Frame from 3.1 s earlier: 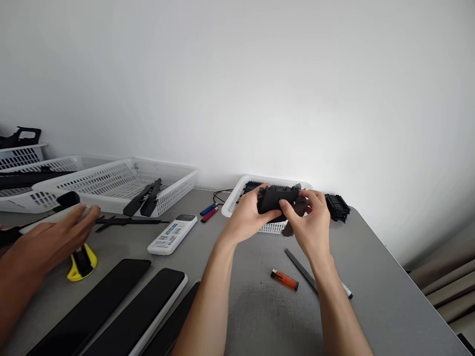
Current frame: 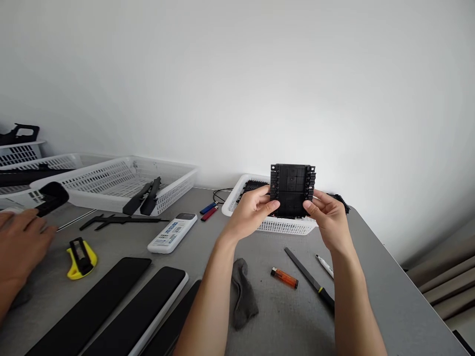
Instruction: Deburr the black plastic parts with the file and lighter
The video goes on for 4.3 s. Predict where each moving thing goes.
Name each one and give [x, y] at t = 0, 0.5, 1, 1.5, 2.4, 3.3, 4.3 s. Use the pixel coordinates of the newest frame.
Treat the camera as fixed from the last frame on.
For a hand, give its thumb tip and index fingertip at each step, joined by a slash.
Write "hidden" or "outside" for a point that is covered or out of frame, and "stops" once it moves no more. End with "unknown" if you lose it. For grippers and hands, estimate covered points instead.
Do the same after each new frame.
white marker pen: [326, 267] [333, 275] [341, 222] [344, 202] [309, 203] [316, 216] [318, 217]
left hand: [285, 202]/[289, 189] [280, 197]/[279, 187] [280, 198]/[278, 184] [279, 194]/[277, 183] [283, 200]/[280, 186] stops
right hand: [303, 199]/[297, 188] [331, 268]/[332, 265] [351, 224]/[350, 210] [322, 199]/[312, 204] [293, 205]/[292, 213] [298, 206]/[296, 205] [300, 206]/[298, 205]

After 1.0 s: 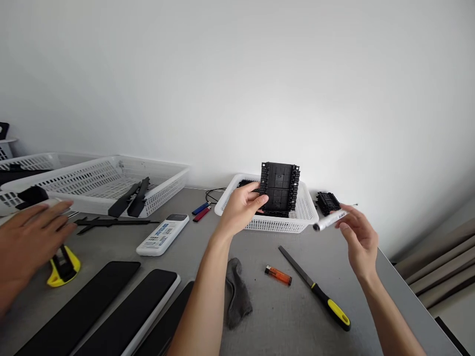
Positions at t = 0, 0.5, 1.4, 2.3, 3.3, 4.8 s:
white marker pen: [331, 220] [333, 200] [301, 202] [308, 215] [310, 215] [332, 207]
right hand: [341, 221]/[340, 208] [313, 198]/[304, 203] [286, 204]/[285, 212] [290, 205]/[289, 205] [292, 205]/[290, 204] [319, 215]/[326, 193]

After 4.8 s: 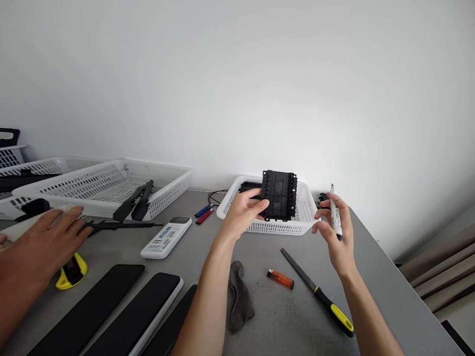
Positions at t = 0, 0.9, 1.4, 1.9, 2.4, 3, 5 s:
black plastic housing part: [278, 195] [276, 195] [287, 213] [277, 203] stops
white marker pen: [335, 212] [322, 268] [327, 272] stops
left hand: [274, 202]/[267, 189] [266, 192]/[264, 190] [277, 208]/[274, 198] [267, 204]/[266, 197] [267, 205]/[264, 198] [276, 216]/[271, 212] [275, 219]/[273, 214]
right hand: [321, 220]/[328, 197] [321, 258]/[315, 250] [298, 210]/[301, 218] [288, 199]/[289, 200] [286, 206]/[289, 204] [287, 204]/[289, 203] unknown

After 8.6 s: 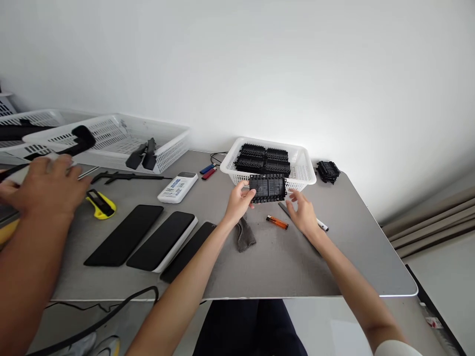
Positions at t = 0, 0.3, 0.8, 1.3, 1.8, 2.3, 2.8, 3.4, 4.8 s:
black plastic housing part: [267, 188] [262, 188] [267, 189] [266, 194] [273, 200] [277, 201] [281, 203] [281, 203] [272, 200]
orange lighter: [278, 222] [278, 222] [275, 216] [288, 209] [297, 206] [307, 205] [267, 224] [269, 220] [284, 210]
left hand: [259, 189]/[253, 186] [254, 190]/[246, 187] [257, 193]/[252, 191] [256, 195]/[251, 193] [261, 200]/[256, 197] [265, 204]/[262, 199] [267, 205]/[267, 203] [266, 206]/[266, 208] [258, 200]/[258, 198]
right hand: [287, 201]/[289, 186] [276, 213]/[282, 198] [279, 218]/[276, 217] [289, 204]/[287, 207] [290, 202]/[292, 209] [304, 202]/[300, 201] [266, 215]/[267, 226] [269, 211]/[271, 218] [288, 202]/[288, 210]

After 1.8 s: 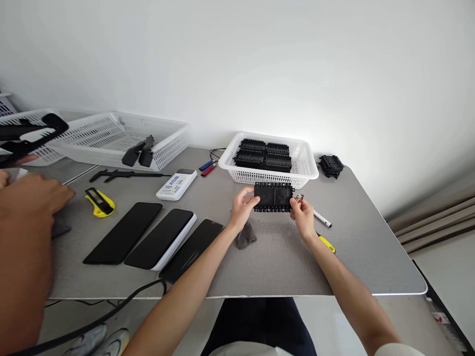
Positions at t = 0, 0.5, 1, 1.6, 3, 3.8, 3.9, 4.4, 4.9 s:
black plastic housing part: [273, 197] [277, 198] [281, 200] [282, 200] [272, 197] [281, 203] [281, 203] [274, 198] [267, 192]
orange lighter: [298, 203] [308, 202] [266, 222] [269, 218] [283, 206] [270, 220] [270, 219] [278, 211] [283, 201]
left hand: [261, 197]/[256, 194] [265, 201]/[262, 196] [267, 202]/[267, 200] [266, 203]/[266, 205] [257, 197]/[258, 194] [265, 204]/[269, 202] [264, 204]/[269, 202] [259, 198]/[260, 195] [254, 195]/[252, 192]
right hand: [291, 199]/[293, 206] [305, 198]/[301, 197] [266, 213]/[267, 224] [268, 208]/[271, 215] [289, 199]/[289, 207] [270, 210]/[271, 218] [271, 211]/[272, 218] [283, 203]/[283, 210] [277, 200]/[284, 203]

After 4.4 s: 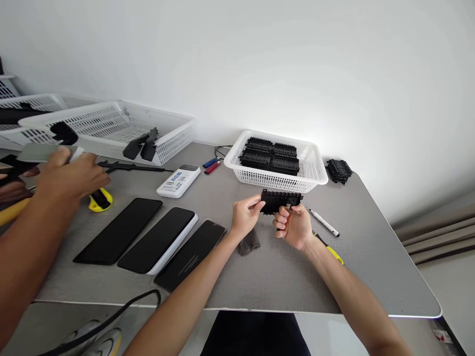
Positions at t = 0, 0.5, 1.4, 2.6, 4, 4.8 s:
black plastic housing part: [281, 202] [274, 195] [275, 199] [284, 201] [271, 194] [282, 197]
orange lighter: [287, 218] [294, 207] [300, 206] [287, 216] [296, 208] hidden
left hand: [265, 201]/[266, 197] [260, 197]/[257, 194] [267, 200]/[271, 193] [272, 209]/[276, 201] [267, 203]/[259, 192] [269, 203]/[272, 196]
right hand: [291, 208]/[290, 215] [285, 205]/[292, 208] [287, 200]/[287, 203] [287, 209]/[287, 215] [281, 202]/[286, 208] unknown

